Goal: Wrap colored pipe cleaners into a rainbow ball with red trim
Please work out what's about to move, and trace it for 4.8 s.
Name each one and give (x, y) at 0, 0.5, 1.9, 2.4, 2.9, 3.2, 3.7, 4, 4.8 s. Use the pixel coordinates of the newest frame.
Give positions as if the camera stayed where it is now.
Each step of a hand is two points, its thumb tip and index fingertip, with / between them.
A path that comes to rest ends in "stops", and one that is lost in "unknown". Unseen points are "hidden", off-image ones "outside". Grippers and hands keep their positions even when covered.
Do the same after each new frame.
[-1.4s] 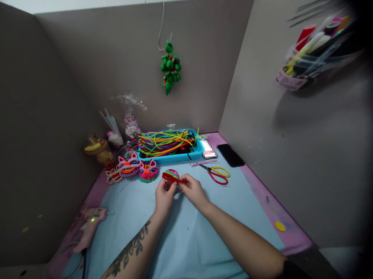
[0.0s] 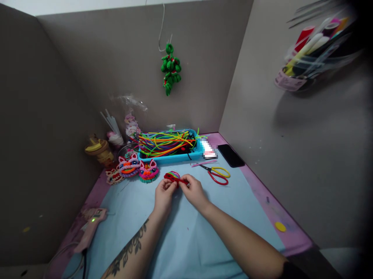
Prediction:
rainbow pipe cleaner ball with red trim: (173, 177) (173, 178) (171, 176) (172, 176) (181, 183) (182, 184) (181, 185) stops
left hand: (177, 182)/(173, 183) (179, 183)/(176, 183) (174, 180)/(171, 182) (171, 179)/(169, 176) (177, 183)/(176, 182) (178, 185)/(176, 186) (172, 180)/(179, 181) stops
right hand: (181, 182)/(180, 183) (183, 183)/(180, 184) (181, 181)/(181, 186) (182, 182)/(183, 175) (182, 181)/(183, 170) (182, 181)/(183, 170) (183, 187)/(181, 172) (183, 188)/(179, 173) (184, 191)/(179, 175)

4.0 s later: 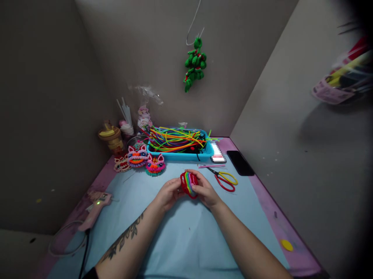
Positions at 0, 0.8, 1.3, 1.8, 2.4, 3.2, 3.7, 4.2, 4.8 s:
rainbow pipe cleaner ball with red trim: (189, 184) (189, 185) (189, 185) (189, 185) (190, 185) (188, 179) (183, 174) stops
right hand: (192, 187)/(188, 171) (191, 190)/(187, 172) (192, 189)/(188, 172) (192, 190)/(187, 172) (192, 191)/(188, 171) (194, 175)/(192, 169) (189, 182)/(188, 182) stops

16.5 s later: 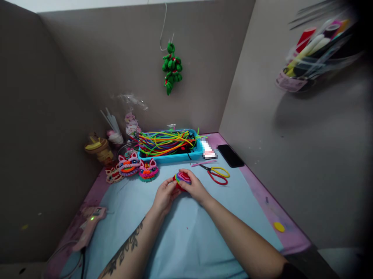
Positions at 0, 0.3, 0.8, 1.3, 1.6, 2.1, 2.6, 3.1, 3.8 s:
left hand: (178, 181)/(175, 179) (177, 181)/(172, 178) (177, 182)/(170, 178) (178, 183)/(171, 178) (180, 187)/(175, 181) (182, 187)/(179, 181) (186, 190)/(181, 182) (184, 187)/(180, 185) (180, 185)/(175, 182)
right hand: (179, 181)/(180, 171) (180, 179)/(180, 172) (179, 180)/(181, 171) (181, 184)/(177, 176) (181, 184)/(176, 182) (183, 184)/(178, 184) (184, 179)/(183, 182) (183, 178)/(183, 180) (186, 176)/(183, 172)

